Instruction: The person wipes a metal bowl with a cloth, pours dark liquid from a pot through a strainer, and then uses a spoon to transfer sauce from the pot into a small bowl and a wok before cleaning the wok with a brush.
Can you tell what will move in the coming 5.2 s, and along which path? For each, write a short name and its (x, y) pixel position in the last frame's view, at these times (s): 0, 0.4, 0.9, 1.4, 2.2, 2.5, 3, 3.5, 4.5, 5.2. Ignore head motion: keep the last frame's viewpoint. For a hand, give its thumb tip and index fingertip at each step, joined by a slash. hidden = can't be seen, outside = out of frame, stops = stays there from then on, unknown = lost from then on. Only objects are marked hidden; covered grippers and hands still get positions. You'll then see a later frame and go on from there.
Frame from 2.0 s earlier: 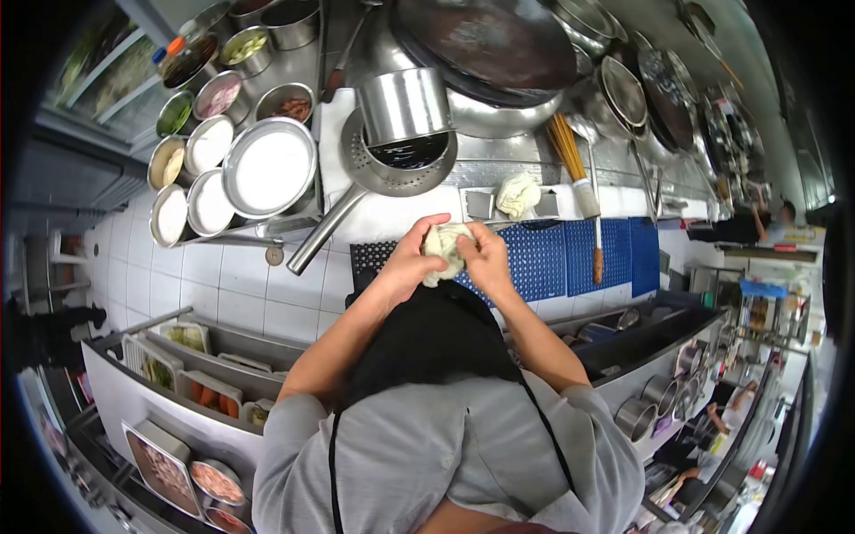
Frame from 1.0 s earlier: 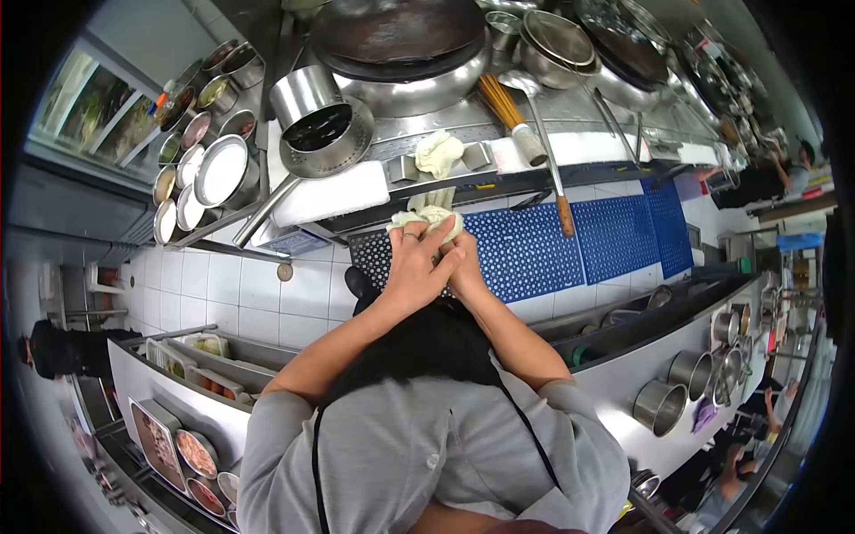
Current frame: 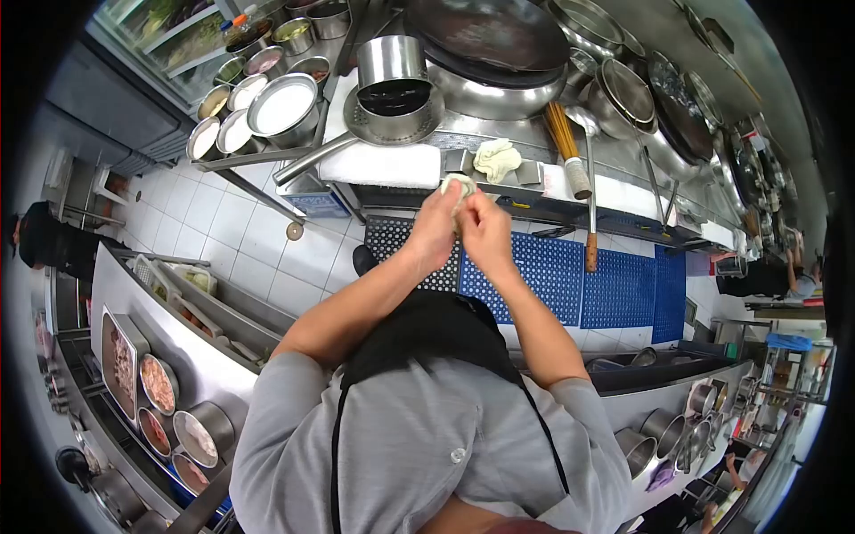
pale yellow-green cloth: (457, 188) (443, 217) (458, 215) (456, 192) (490, 163) (500, 164) (481, 180) (466, 185) (538, 178) (618, 186)
left hand: (456, 181)/(472, 184) (436, 173)/(456, 190) (426, 184)/(428, 182) (452, 180)/(453, 175) (464, 170)/(473, 164) (451, 144)/(444, 130) (435, 178)/(437, 166) (450, 213)/(457, 208) (423, 174)/(427, 173) (448, 176)/(447, 175)
right hand: (460, 208)/(467, 212) (428, 239)/(435, 250) (481, 200)/(470, 205) (470, 214)/(490, 221) (533, 211)/(543, 195) (548, 214)/(556, 200) (526, 231)/(531, 229) (465, 195)/(465, 190) (544, 173)/(551, 175) (629, 187)/(637, 190)

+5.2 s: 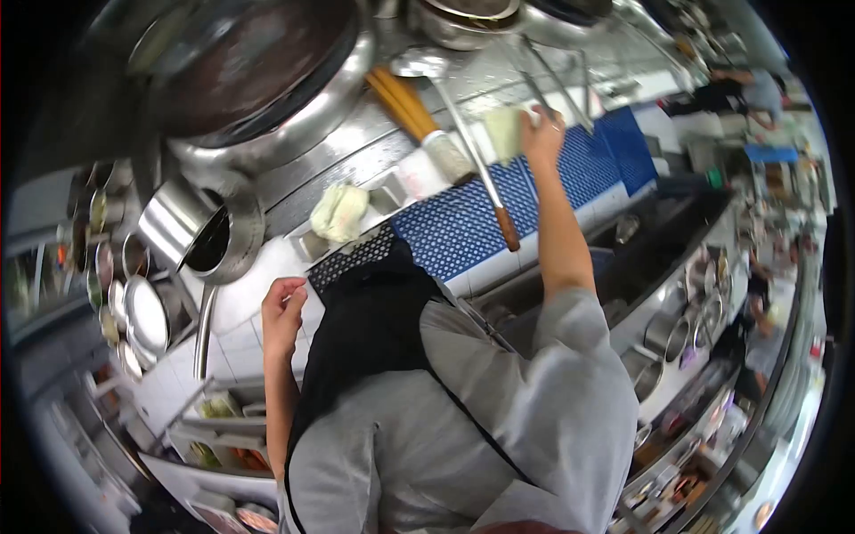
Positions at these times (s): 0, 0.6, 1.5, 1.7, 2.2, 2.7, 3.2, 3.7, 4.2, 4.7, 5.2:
steel sauce pot: (180, 220) (180, 220) (180, 220) (180, 220) (180, 220) (180, 220) (180, 220) (181, 209) (187, 204) (171, 194) (168, 208)
metal spoon: hidden hidden hidden hidden hidden (89, 258) (246, 206) (261, 240) (261, 243) (201, 248) (165, 239)
left hand: (303, 291)/(302, 284) (270, 312)/(270, 307) (199, 391)/(203, 380) (196, 389)/(199, 379) (189, 387)/(190, 377) (198, 346)/(196, 330) (175, 286)/(129, 227) (167, 267)/(129, 221) (161, 253)/(133, 224) (152, 253)/(119, 222) (145, 265)/(113, 233)
right hand: (522, 116)/(535, 112) (195, 259)/(186, 244) (114, 265)/(114, 264) (125, 244)/(124, 244) (127, 236)/(127, 231) (97, 245)/(103, 248) (280, 227)/(270, 225) (290, 259)/(282, 256) (286, 262)/(276, 258) (228, 263)/(228, 249) (196, 247)/(177, 234)

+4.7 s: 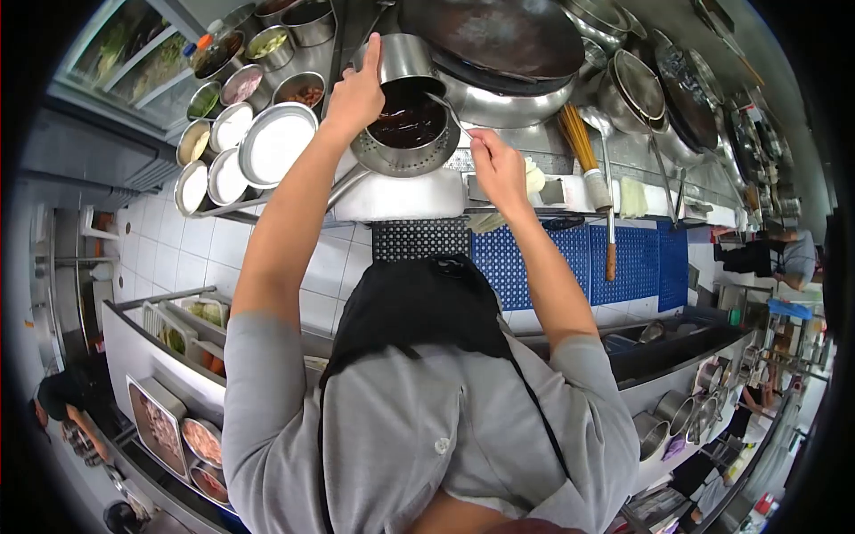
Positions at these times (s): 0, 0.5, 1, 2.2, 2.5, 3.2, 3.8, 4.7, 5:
steel sauce pot: (402, 69) (391, 76) (379, 76) (370, 66) (377, 64) (399, 56) (393, 56) (371, 63) (385, 57)
metal spoon: (453, 116) (441, 83) hidden hidden hidden hidden (433, 79) (411, 99) (404, 106)
left hand: (370, 89)/(371, 40) (367, 90)/(352, 42) (372, 93)/(354, 48) (350, 91)/(326, 44) (360, 90)/(337, 38) (374, 86)/(350, 33) (364, 83)/(348, 29) (363, 98)/(336, 45) (360, 90)/(344, 31)
right hand: (475, 142)/(472, 135) (460, 110)/(455, 89) (417, 83)/(417, 78) (411, 105)/(406, 98) (406, 95)/(403, 85) (425, 105)/(428, 95) (451, 108)/(450, 99) (419, 88)/(416, 72) (432, 91)/(432, 79)

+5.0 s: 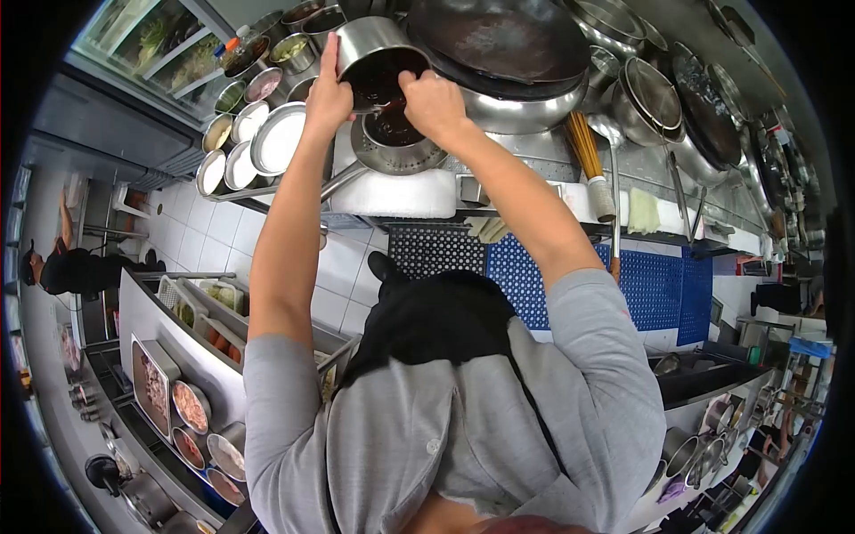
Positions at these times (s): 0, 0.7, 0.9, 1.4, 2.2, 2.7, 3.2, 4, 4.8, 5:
metal spoon: (387, 104) (396, 102) (398, 101) (405, 99) (395, 91) (411, 107) (417, 90) hidden hidden hidden
left hand: (344, 89)/(330, 38) (349, 76)/(339, 26) (349, 76)/(336, 30) (358, 89)/(339, 41) (355, 83)/(336, 37) (351, 85)/(336, 38) (349, 92)/(334, 46) (346, 93)/(320, 56) stops
right hand: (414, 90)/(414, 78) (441, 101)/(441, 91) (441, 108)/(441, 100) (422, 92)/(424, 83) (415, 109)/(416, 101) (428, 124)/(428, 117) (432, 100)/(430, 94) (399, 108)/(400, 101) (386, 83)/(384, 78) (393, 83)/(393, 78)

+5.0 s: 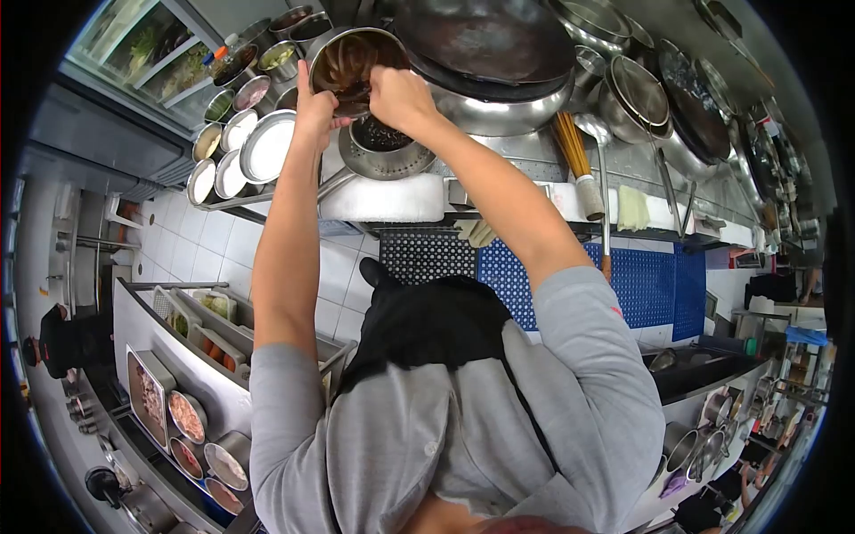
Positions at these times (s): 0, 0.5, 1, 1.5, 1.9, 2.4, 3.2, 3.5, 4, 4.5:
steel sauce pot: (354, 68) (362, 55) (368, 60) (381, 57) (376, 62) (374, 68) (370, 69) (366, 70) (344, 76) (338, 80)
metal spoon: hidden hidden (383, 99) (391, 96) (394, 105) (397, 115) (387, 107) (396, 114) (409, 125) (414, 94)
left hand: (333, 99)/(302, 65) (344, 90)/(315, 49) (336, 98)/(314, 47) (344, 99)/(326, 43) (343, 99)/(324, 54) (340, 104)/(321, 60) (340, 105)/(317, 63) (337, 102)/(311, 64) (325, 115)/(291, 81) (324, 116)/(284, 87)
right hand: (378, 88)/(378, 84) (386, 72)/(389, 62) (397, 97)/(398, 89) (405, 111)/(404, 103) (422, 113)/(421, 104) (417, 133)/(414, 124) (406, 120)/(403, 112) (417, 121)/(414, 114) (423, 140)/(423, 134) (428, 116)/(434, 109)

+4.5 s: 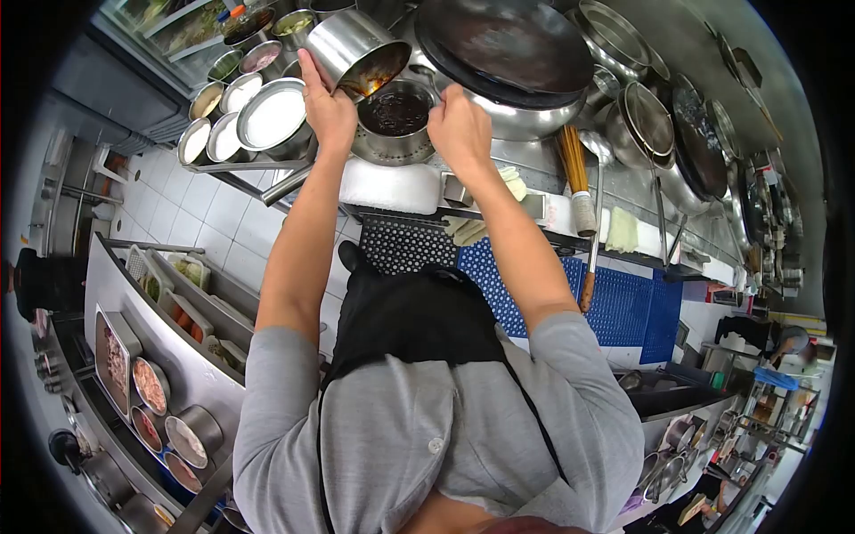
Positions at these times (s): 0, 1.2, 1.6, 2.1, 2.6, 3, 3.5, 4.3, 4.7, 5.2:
steel sauce pot: (357, 55) (368, 54) (375, 32) (387, 26) (382, 24) (439, 22) (577, 141) (565, 138) (572, 145) (569, 144)
metal spoon: (432, 83) (383, 82) (386, 60) (417, 50) (404, 58) (544, 97) (621, 182) (597, 165) (609, 161) (634, 171)
left hand: (335, 90)/(300, 53) (340, 83)/(310, 44) (348, 64)/(320, 30) (368, 55)/(347, 26) (360, 54)/(334, 28) (404, 59)/(414, 47) (543, 151)/(547, 148) (527, 152)/(530, 154) (543, 153)/(543, 150) (536, 145)/(523, 134)
right hand: (442, 107)/(449, 102) (396, 106)/(401, 99) (404, 91)/(408, 84) (430, 72)/(431, 72) (423, 75)/(428, 73) (544, 124)/(537, 125) (613, 199)/(613, 192) (573, 178)/(587, 182) (589, 173)/(603, 184) (631, 186)/(628, 179)

